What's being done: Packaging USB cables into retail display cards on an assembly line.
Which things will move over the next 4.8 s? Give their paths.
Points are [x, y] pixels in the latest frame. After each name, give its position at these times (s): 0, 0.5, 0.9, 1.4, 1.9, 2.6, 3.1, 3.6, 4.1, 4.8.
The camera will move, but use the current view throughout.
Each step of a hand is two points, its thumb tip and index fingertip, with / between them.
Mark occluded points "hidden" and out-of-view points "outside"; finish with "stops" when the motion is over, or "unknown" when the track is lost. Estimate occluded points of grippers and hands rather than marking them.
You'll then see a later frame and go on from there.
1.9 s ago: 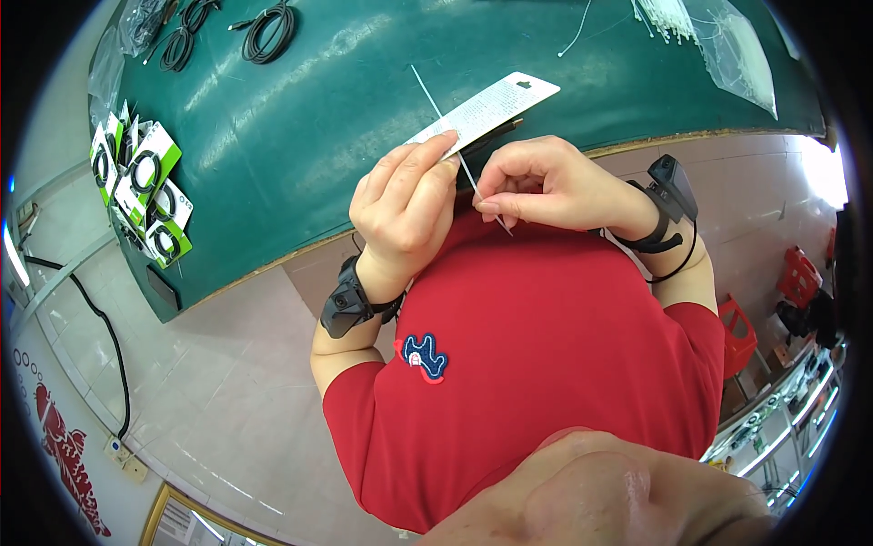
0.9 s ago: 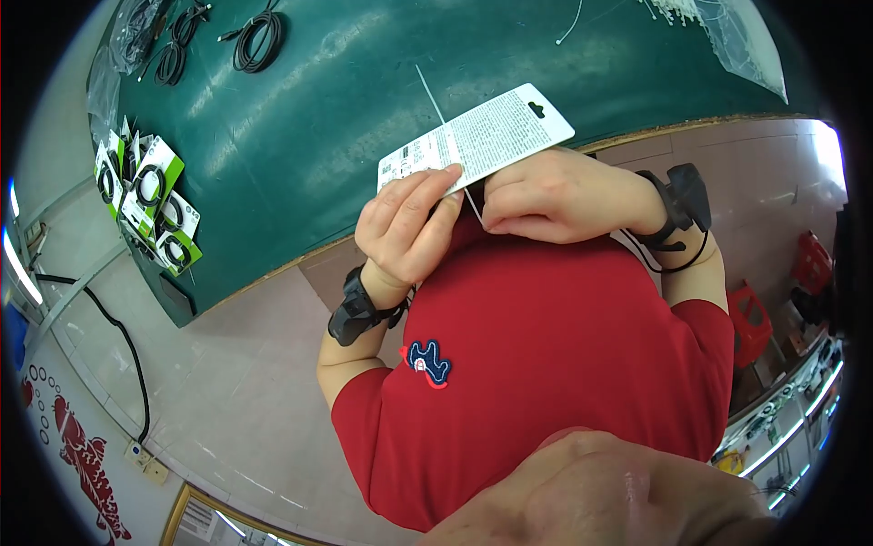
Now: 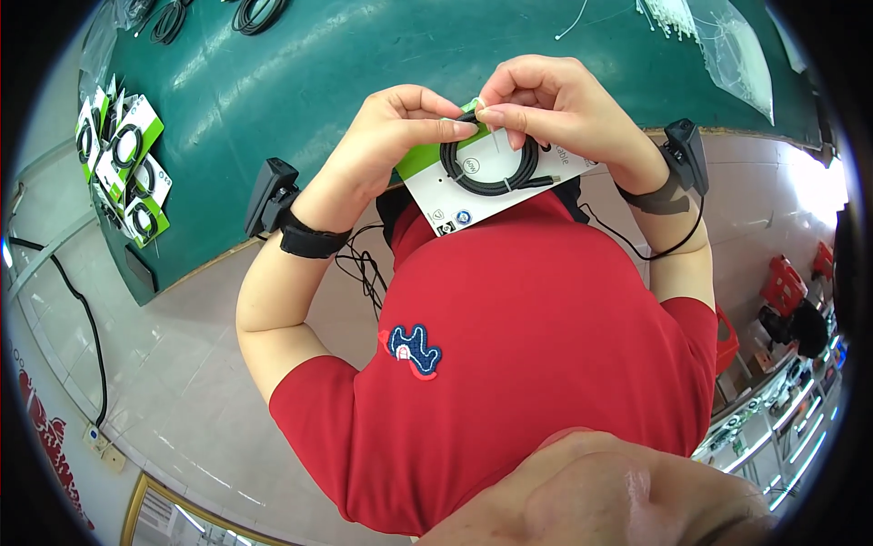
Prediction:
green and white display card: [491, 164] [485, 167] [488, 167] [488, 167] [487, 166] [488, 166] [484, 159] [541, 218] [532, 210] [519, 164]
coiled black USB cable: [488, 153] [488, 157] [489, 158] [489, 157] [487, 162] [487, 162] [484, 157] [510, 231] [495, 215] [490, 181]
white zip tie: [482, 105] [468, 104] [468, 110] [466, 107] [468, 120] [469, 121] [461, 116] [469, 243] [457, 223] [446, 167]
left hand: [466, 128]/[459, 115] [466, 131]/[460, 118] [466, 132]/[461, 120] [467, 132]/[459, 119] [465, 137]/[458, 123] [464, 136]/[456, 122] [458, 134]/[450, 120] [468, 206]/[453, 207] [461, 202]/[450, 198] [450, 178]/[455, 145]
right hand: [485, 116]/[483, 115] [485, 109]/[482, 103] [484, 122]/[486, 114] [483, 122]/[486, 115] [487, 133]/[488, 125] [491, 138]/[493, 131] [502, 121]/[499, 110] [519, 172]/[505, 164] [499, 182]/[503, 176] [505, 168]/[494, 139]

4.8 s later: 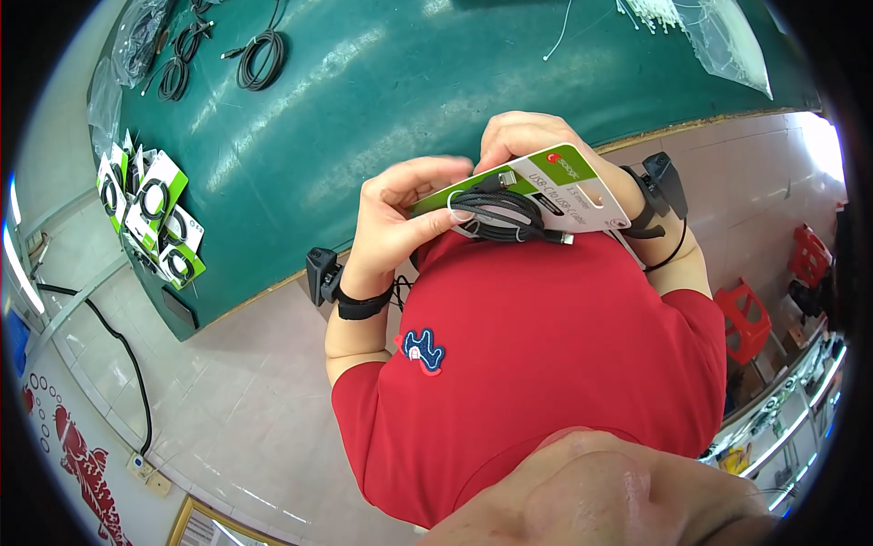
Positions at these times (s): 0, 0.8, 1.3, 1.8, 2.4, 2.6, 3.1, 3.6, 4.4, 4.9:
green and white display card: [521, 195] [523, 190] [521, 181] [513, 159] [439, 107] [455, 110] [467, 132] [466, 138] [469, 134] [464, 126]
coiled black USB cable: [496, 214] [504, 212] [500, 205] [494, 182] [441, 117] [458, 116] [464, 136] [467, 146] [473, 141] [470, 135]
white zip tie: [456, 207] [467, 203] [465, 192] [459, 167] [405, 123] [426, 119] [433, 134] hidden hidden hidden
left hand: [461, 216]/[461, 185] [468, 221]/[476, 177] [460, 212]/[467, 176] [460, 186]/[464, 149] [427, 136]/[420, 113] [431, 130]/[416, 112] [445, 131]/[427, 107] [445, 133]/[435, 122] [460, 180]/[459, 162] [469, 173]/[459, 160]
right hand: [508, 202]/[496, 175] [510, 206]/[494, 169] [508, 174]/[488, 148] [543, 142]/[497, 127] [505, 64]/[498, 42] [479, 80]/[469, 59] [464, 107]/[455, 92] [474, 114]/[465, 100] [499, 177]/[488, 162] [505, 170]/[498, 155]

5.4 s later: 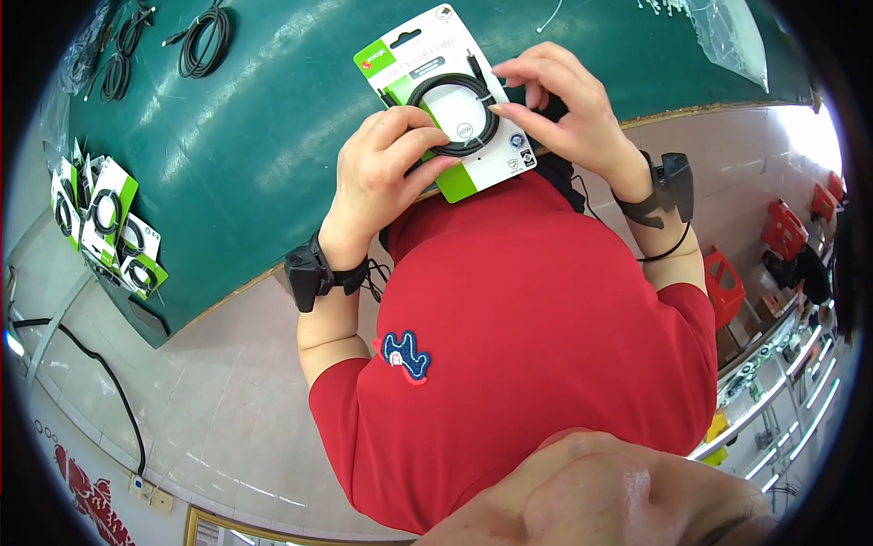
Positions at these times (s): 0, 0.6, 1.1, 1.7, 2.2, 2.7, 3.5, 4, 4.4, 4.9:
green and white display card: [445, 104] [447, 98] [447, 102] [444, 101] [434, 103] [420, 82] [408, 77] [396, 84] [440, 187] [536, 175]
coiled black USB cable: [453, 115] [460, 107] [459, 109] [457, 109] [439, 106] [437, 98] [425, 86] [400, 100] [455, 138] [521, 192]
white zip tie: hidden hidden hidden hidden [408, 125] [404, 126] [392, 117] [364, 133] [431, 120] [497, 130]
white zip tie: [555, 12] [555, 12] [555, 12] [555, 12] [555, 12] [555, 12] [555, 12] [546, 49] [536, 83] [503, 104]
left hand: [450, 158]/[440, 140] [456, 152]/[449, 129] [426, 108]/[424, 96] [425, 110]/[423, 87] [406, 130]/[371, 102] [443, 133]/[442, 110] [428, 122]/[428, 100] [402, 139]/[397, 111] [444, 172]/[443, 134] [496, 183]/[513, 161]
right hand: [503, 112]/[503, 85] [482, 82]/[470, 58] [475, 76]/[453, 63] [500, 142]/[483, 128] [488, 147]/[473, 131] [490, 137]/[480, 123] [489, 114]/[484, 104] [547, 28]/[537, 18] [555, 26]/[542, 19] [513, 75]/[500, 63]

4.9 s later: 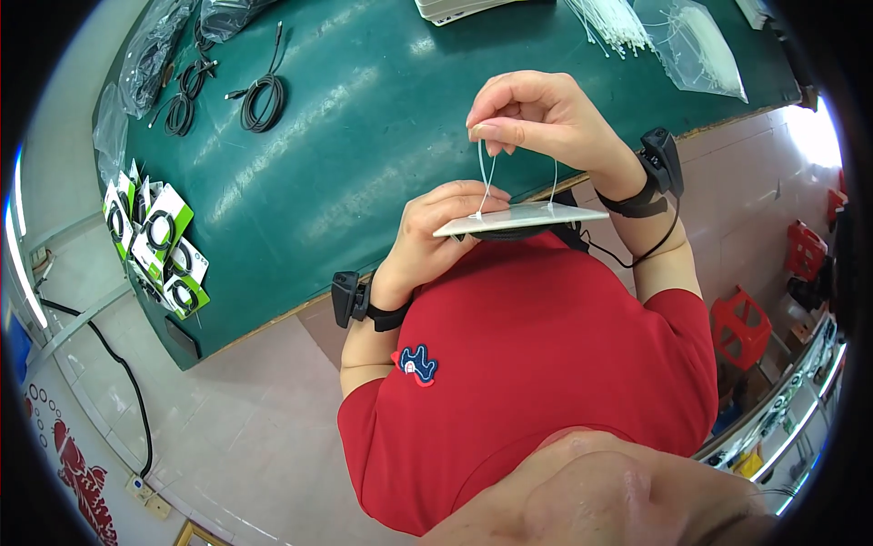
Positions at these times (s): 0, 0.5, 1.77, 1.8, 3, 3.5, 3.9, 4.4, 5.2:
green and white display card: [521, 218] [510, 260] [505, 270] [505, 270] [494, 271] [493, 270] [492, 268] [411, 149] [428, 126]
coiled black USB cable: [510, 233] hidden hidden hidden hidden hidden hidden [427, 169] [435, 136]
white zip tie: [487, 184] [483, 225] hidden hidden hidden hidden hidden [407, 105] [406, 161]
white zip tie: [482, 161] [516, 105] [494, 139] [494, 140] [483, 144] [484, 147] [486, 143] [495, 111] hidden
left hand: [490, 227]/[501, 208] [489, 237]/[492, 217] [485, 253]/[495, 239] [485, 253]/[495, 239] [492, 252]/[477, 237] [492, 250]/[481, 235] [489, 244]/[480, 229] [435, 175]/[436, 156] [436, 165]/[434, 147]
right hand: [485, 138]/[474, 130] [520, 86]/[508, 79] [485, 129]/[482, 129] [485, 132]/[483, 132] [477, 162]/[480, 163] [480, 172]/[483, 179] [481, 173]/[486, 178] [484, 139]/[480, 149] [492, 146]/[472, 151]

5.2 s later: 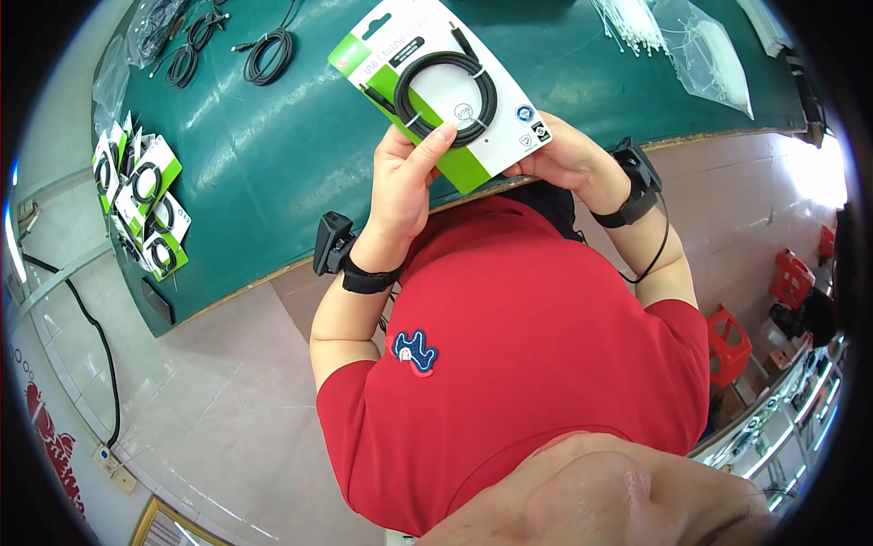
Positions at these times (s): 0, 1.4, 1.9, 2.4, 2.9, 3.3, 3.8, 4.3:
green and white display card: [439, 89] [426, 84] [436, 89] [400, 62] [432, 49] [417, 48] [412, 49] [430, 48]
coiled black USB cable: [445, 100] [425, 91] [436, 93] [425, 83] [450, 81] [441, 80] [437, 79] [446, 76]
white zip tie: [412, 121] [394, 114] [406, 115] [395, 118] [387, 73] [427, 123] stops
left hand: [442, 128]/[442, 111] [419, 114]/[424, 100] [432, 116]/[438, 101] [432, 118]/[420, 102] [449, 124]/[437, 105] [451, 121]/[440, 107] stops
right hand: [500, 119]/[479, 124] [492, 153]/[475, 144] [495, 151]/[482, 134] [518, 85]/[513, 61] [461, 99]/[461, 85] [463, 100]/[464, 90] [455, 100]/[456, 92] [462, 105]/[460, 94]

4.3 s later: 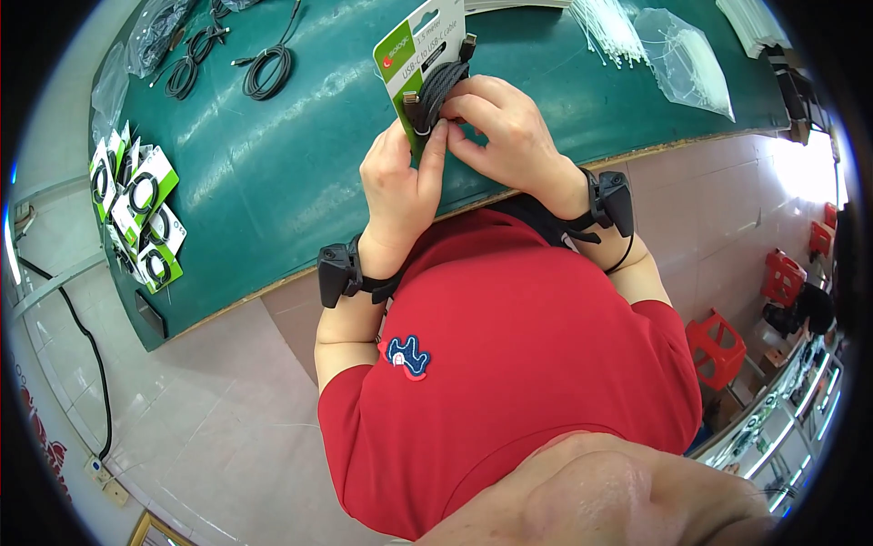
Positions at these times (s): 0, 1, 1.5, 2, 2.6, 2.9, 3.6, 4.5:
green and white display card: [423, 66] [436, 77] [511, 146] [504, 190] [506, 189] [503, 190] [418, 152] [460, 119]
coiled black USB cable: [438, 93] [447, 97] hidden hidden hidden hidden [431, 157] hidden
white zip tie: [421, 132] [417, 117] [431, 107] [451, 157] [444, 164] [440, 162] [379, 132] [393, 122]
white zip tie: hidden [464, 113] [425, 115] [427, 134] [429, 145] [426, 142] hidden hidden
left hand: [441, 132]/[429, 116] [440, 126]/[433, 118] [445, 158]/[446, 140] [444, 182]/[446, 167] [444, 185]/[446, 167] [441, 185]/[444, 166] [423, 174]/[416, 155] [431, 164]/[427, 141]
right hand: [452, 120]/[451, 109] [475, 118]/[476, 113] [489, 159]/[478, 135] [524, 165]/[477, 155] [492, 169]/[470, 154] [485, 162]/[456, 154] [455, 158]/[448, 160] [454, 152]/[455, 133]

